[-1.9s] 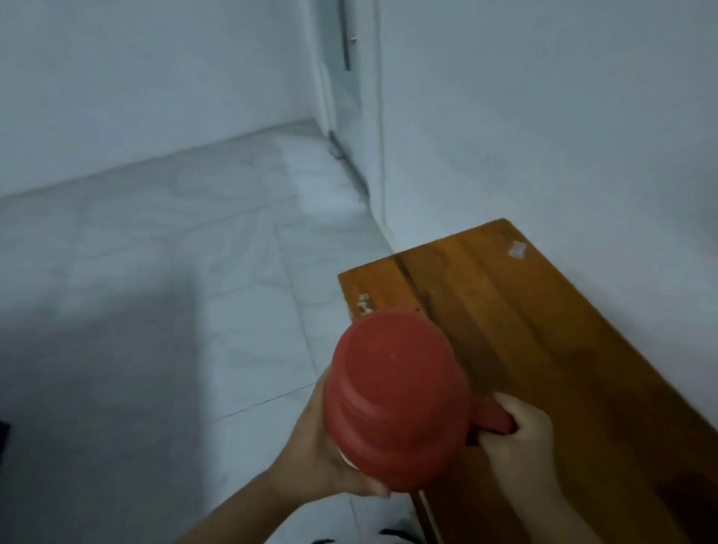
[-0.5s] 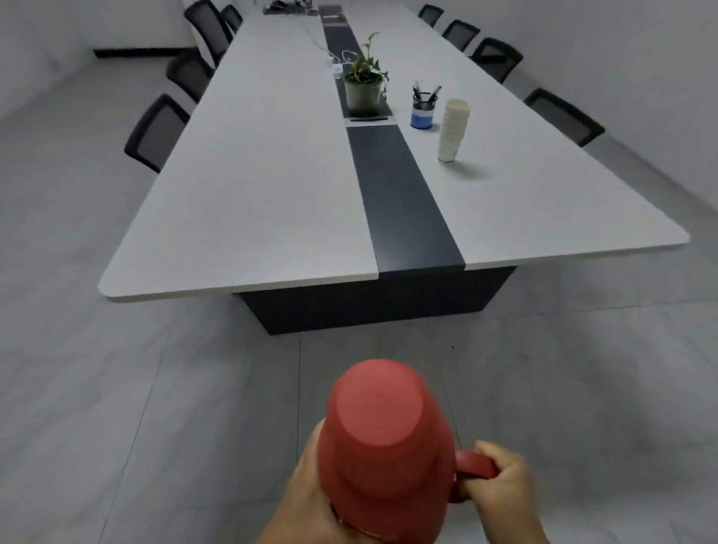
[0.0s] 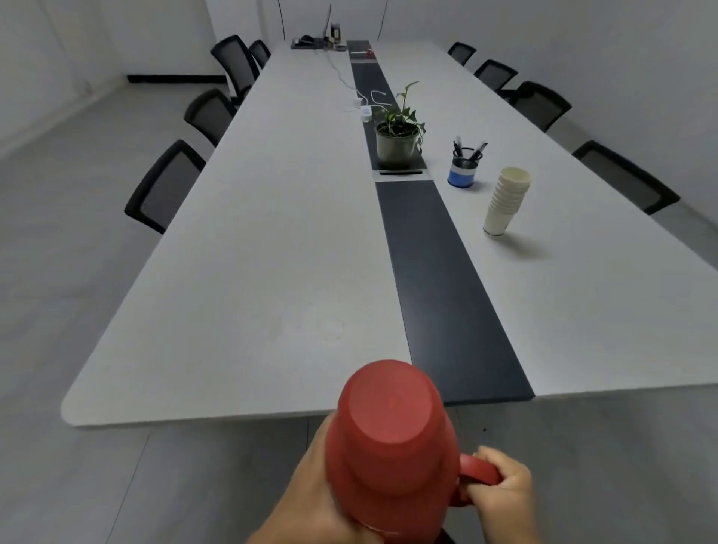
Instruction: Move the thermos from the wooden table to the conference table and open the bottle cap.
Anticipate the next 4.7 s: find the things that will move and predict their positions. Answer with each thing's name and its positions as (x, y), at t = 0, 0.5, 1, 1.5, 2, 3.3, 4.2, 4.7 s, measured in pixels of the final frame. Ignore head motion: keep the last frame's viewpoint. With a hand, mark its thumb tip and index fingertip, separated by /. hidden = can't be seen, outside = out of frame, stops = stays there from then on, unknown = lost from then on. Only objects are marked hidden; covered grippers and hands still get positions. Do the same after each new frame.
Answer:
red thermos: hidden hidden (359, 221) (354, 204) (347, 196) (337, 193) (341, 196) (340, 203)
red cup-shaped thermos cap: hidden hidden (359, 198) (355, 184) (347, 168) (330, 153) (336, 159) (334, 167)

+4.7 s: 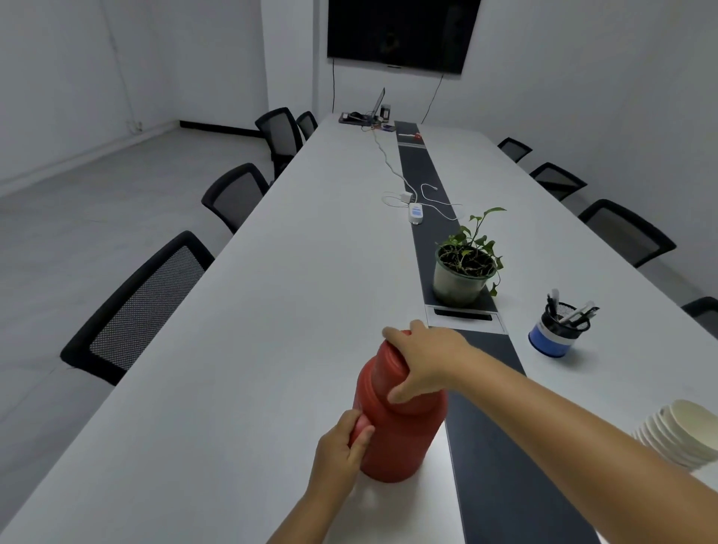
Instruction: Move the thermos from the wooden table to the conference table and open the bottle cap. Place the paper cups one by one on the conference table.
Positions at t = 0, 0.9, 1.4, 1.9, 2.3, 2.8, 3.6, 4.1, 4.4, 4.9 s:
red thermos: (399, 422) (403, 411) (404, 407) (400, 401) stops
red cup-shaped thermos cap: (401, 368) (409, 367) (424, 334) (499, 402) (494, 409) (498, 396) stops
white thermos stopper: hidden hidden hidden (413, 355) (413, 355) (413, 355) (418, 348) (481, 440) (464, 438) (462, 436)
left hand: (369, 426)/(369, 431) (373, 416)/(373, 421) (370, 417)/(373, 421) (363, 418)/(369, 419) (365, 421)/(368, 420) (370, 420)/(376, 418) (375, 416)/(376, 404) (372, 414)/(373, 418) (375, 413)/(373, 415) (364, 421)/(372, 416)
right hand: (388, 396)/(378, 331) (425, 383)/(375, 345) (430, 368)/(410, 297) (478, 423)/(522, 388) (464, 428)/(520, 408) (463, 367)/(473, 351) (419, 330)/(427, 340) (464, 454)/(486, 430) (453, 452)/(468, 435) (460, 464)/(485, 442)

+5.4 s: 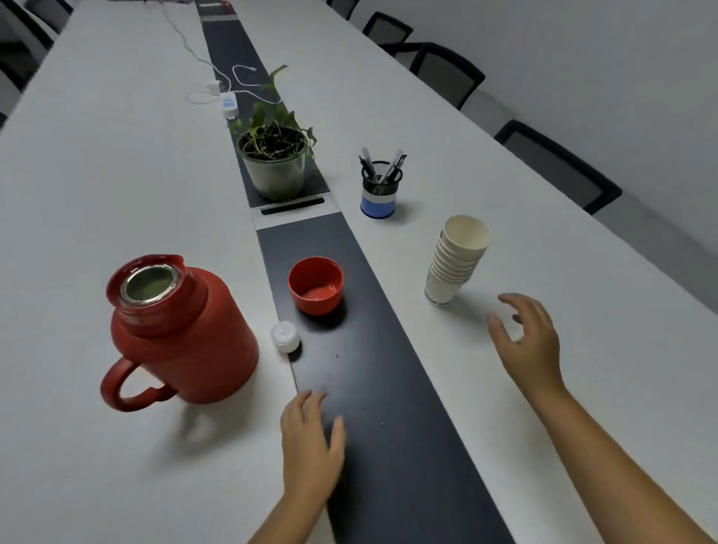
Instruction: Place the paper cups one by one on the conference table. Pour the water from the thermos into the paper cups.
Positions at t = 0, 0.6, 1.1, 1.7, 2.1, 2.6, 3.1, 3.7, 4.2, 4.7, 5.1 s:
red thermos: (185, 333) (185, 333) (185, 333) (185, 333) (185, 333) (185, 333) (185, 333) (185, 321) (192, 382) (186, 497) outside
stack of white paper cups: (455, 260) (466, 258) (474, 282) (365, 345) (363, 347) (369, 353) stops
white paper cup: hidden (479, 237) (492, 258) (498, 299) (471, 377) (121, 533) outside stops
left hand: (334, 420)/(318, 395) (472, 284)/(426, 246) (486, 316)/(469, 264) (398, 361)/(350, 336) (372, 391)/(307, 369) outside outside outside outside outside/(42, 510) outside
right hand: (488, 318)/(494, 300) (495, 253)/(498, 249) (500, 282)/(514, 271) (502, 320)/(518, 255) (466, 419)/(472, 352) outside/(117, 487) outside (90, 403)/(106, 383) (196, 446)/(183, 468) (237, 529)/(235, 538) outside

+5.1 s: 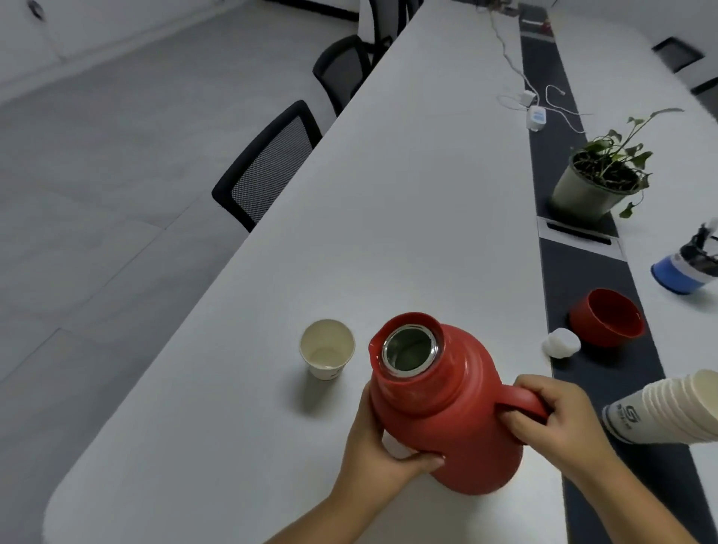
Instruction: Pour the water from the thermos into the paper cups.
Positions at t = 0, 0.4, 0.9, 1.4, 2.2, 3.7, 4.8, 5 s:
red thermos: (447, 404) (434, 390) (435, 393) (430, 395) (435, 401) (431, 398) (424, 368) (438, 332)
left hand: (449, 464)/(398, 372) (420, 427)/(367, 355) (411, 417)/(364, 359) (403, 414)/(364, 360) (405, 416)/(365, 367) (403, 421)/(367, 372) (432, 414)/(369, 327) (444, 365)/(413, 278)
right hand: (495, 416)/(517, 426) (451, 371)/(469, 381) (434, 363)/(452, 373) (426, 356)/(445, 363) (427, 359)/(447, 366) (420, 357)/(447, 361) (470, 352)/(489, 379) (491, 335)/(514, 363)

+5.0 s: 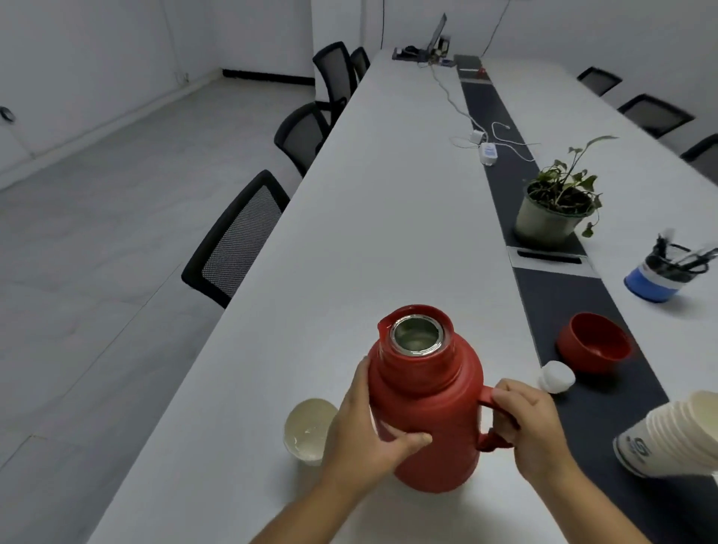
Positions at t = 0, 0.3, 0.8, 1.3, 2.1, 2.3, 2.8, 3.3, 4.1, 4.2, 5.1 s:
red thermos: (426, 398) (441, 347) (442, 309) stops
white paper cup: hidden hidden hidden hidden outside outside outside (480, 535) (279, 531) (275, 527) hidden
left hand: (436, 443)/(390, 351) (446, 374)/(423, 300) (451, 335)/(428, 271) (519, 436)/(510, 386) outside outside (710, 457)/(641, 381) outside outside outside (439, 328)/(409, 272)
right hand: (482, 392)/(509, 427) (489, 351)/(509, 374) (480, 317)/(497, 337) (706, 466)/(706, 455) outside outside outside outside/(487, 482) outside/(270, 497) outside/(272, 495) (478, 341)/(482, 336)

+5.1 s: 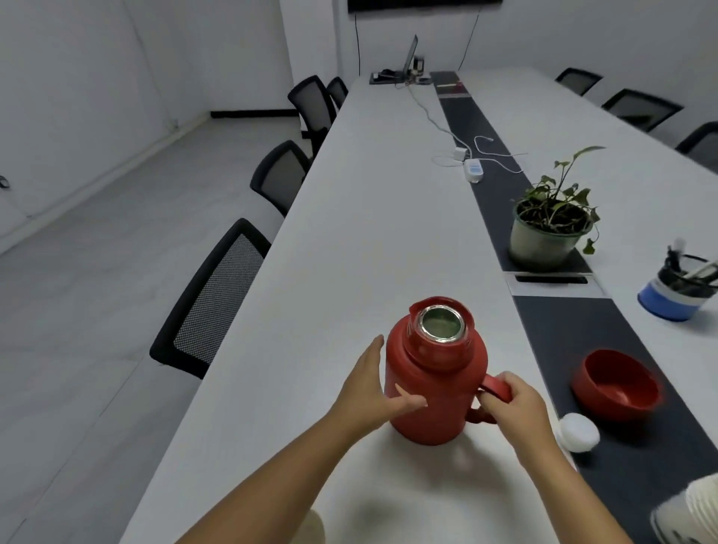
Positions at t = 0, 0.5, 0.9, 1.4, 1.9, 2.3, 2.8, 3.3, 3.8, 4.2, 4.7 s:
red thermos: (436, 374) (447, 426) outside outside outside outside outside outside outside outside outside
left hand: (429, 400)/(391, 330) (457, 484)/(430, 372) outside outside outside outside outside outside outside outside outside
right hand: (478, 402)/(481, 399) (504, 462)/(517, 471) outside outside outside outside outside outside outside outside outside

